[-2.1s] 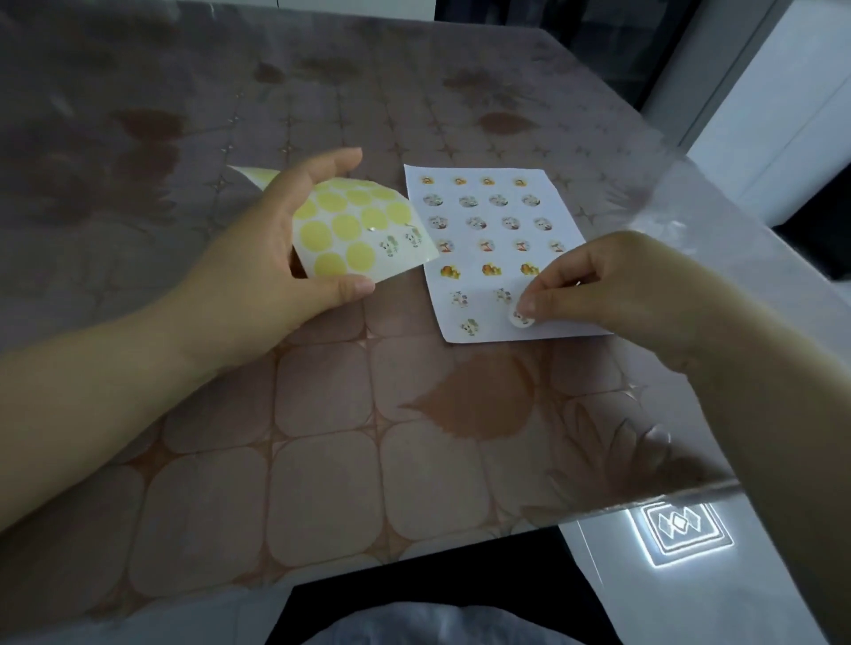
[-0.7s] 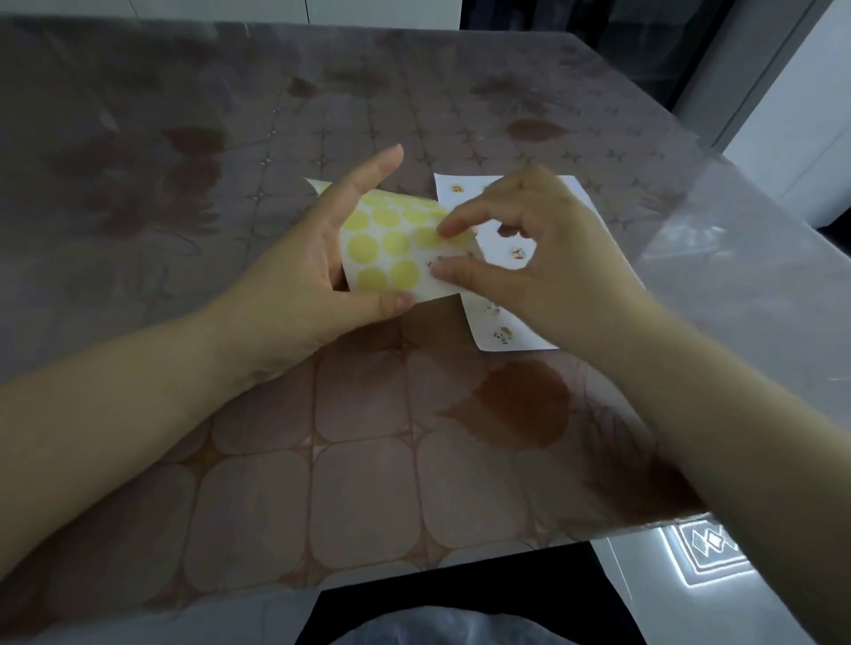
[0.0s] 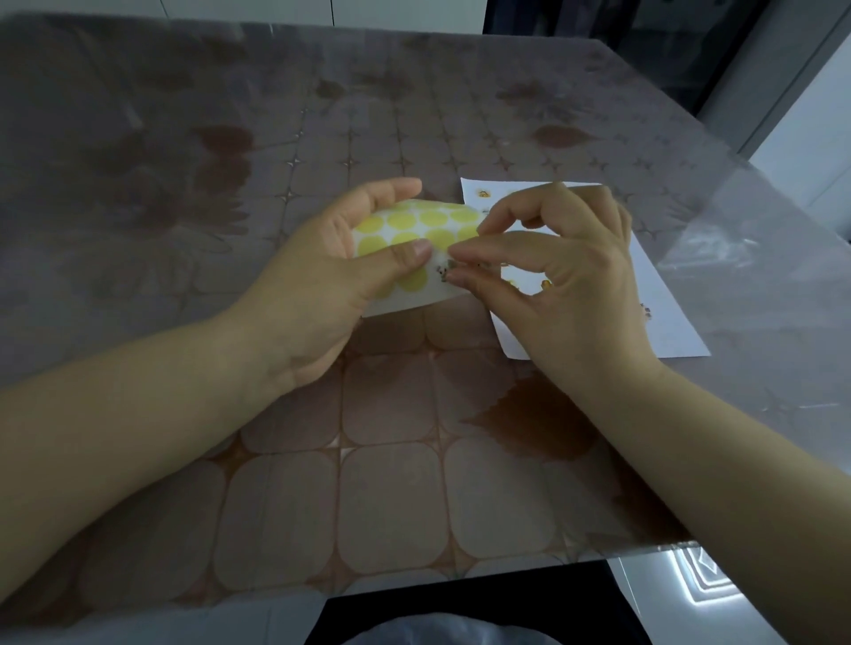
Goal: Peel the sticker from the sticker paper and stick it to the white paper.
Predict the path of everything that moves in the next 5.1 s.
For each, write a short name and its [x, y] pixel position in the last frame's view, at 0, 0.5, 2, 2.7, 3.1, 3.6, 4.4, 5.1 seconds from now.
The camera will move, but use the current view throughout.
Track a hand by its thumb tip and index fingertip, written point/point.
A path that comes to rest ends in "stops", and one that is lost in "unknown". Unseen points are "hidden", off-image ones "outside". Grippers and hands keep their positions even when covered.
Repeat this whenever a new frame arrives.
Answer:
sticker sheet with yellow circles: [406, 242] [407, 242] [424, 233] [417, 224] [417, 224] [390, 237] [415, 243] [428, 249]
round green-patterned sticker: [445, 271] [445, 271] [445, 271] [445, 271] [445, 271] [474, 253] [519, 225] [650, 320]
left hand: [434, 250]/[434, 190] [439, 261]/[434, 198] [447, 277]/[441, 191] [437, 270]/[432, 171] [447, 280]/[433, 173] [453, 285]/[451, 173] [438, 296]/[456, 224] [441, 297]/[464, 235]
right hand: [452, 251]/[450, 245] [443, 259]/[439, 248] [454, 251]/[453, 247] [450, 260]/[445, 235] [443, 264]/[445, 236] [448, 262]/[441, 262] [516, 225]/[517, 210] [636, 317]/[637, 310]

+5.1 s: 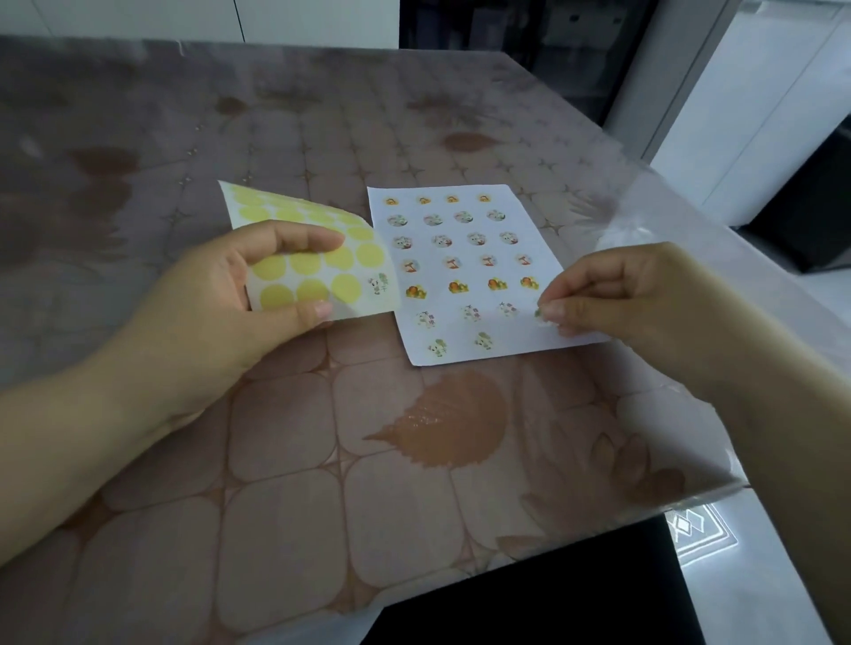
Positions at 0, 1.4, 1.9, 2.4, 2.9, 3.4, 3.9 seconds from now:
sticker sheet with yellow circles: [312, 262] [295, 239] [287, 233] [285, 244] [290, 258] [313, 265] [294, 271]
round green-patterned sticker: [544, 313] hidden hidden hidden hidden [518, 335] [518, 335]
round green-patterned sticker: [378, 283] [378, 283] [375, 262] [373, 240] [363, 252] [538, 257] [565, 320]
left hand: [334, 311]/[351, 244] [324, 289]/[345, 215] [335, 280]/[361, 230] [330, 282]/[355, 221] [323, 290]/[350, 237] [308, 253]/[344, 217] [302, 287]/[239, 135]
right hand: [535, 311]/[534, 304] [354, 269]/[375, 239] [360, 261]/[362, 237] [361, 257]/[361, 221] [357, 253]/[356, 241] [534, 254]/[518, 252] [548, 318]/[551, 309]

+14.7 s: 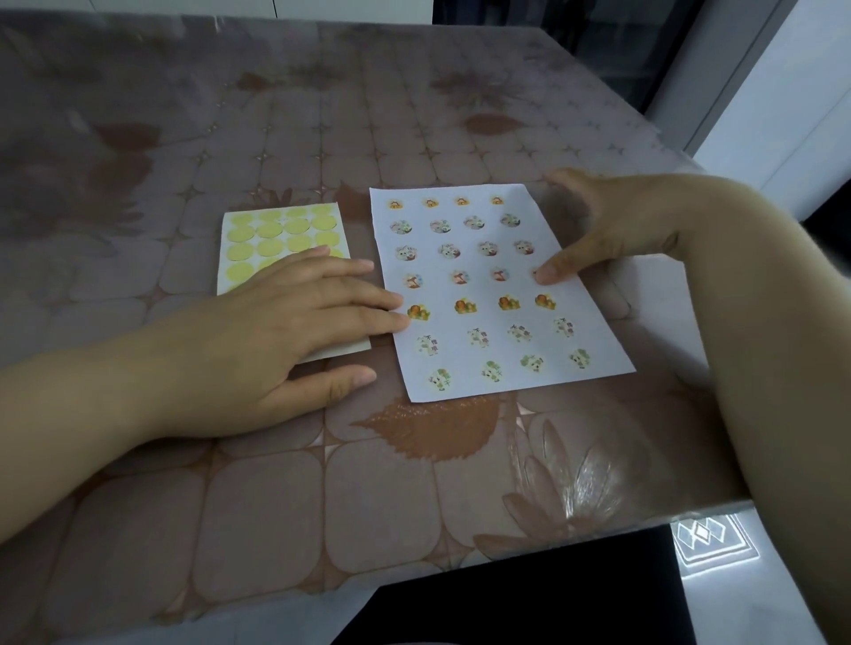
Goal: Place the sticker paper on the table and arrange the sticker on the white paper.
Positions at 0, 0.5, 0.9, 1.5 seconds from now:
left hand: [371, 364]/[398, 317] [396, 357]/[395, 325] [400, 343]/[388, 330] [377, 363]/[392, 331]
right hand: [527, 292]/[528, 197] [391, 306]/[416, 187] [450, 305]/[464, 183] [496, 308]/[496, 190]

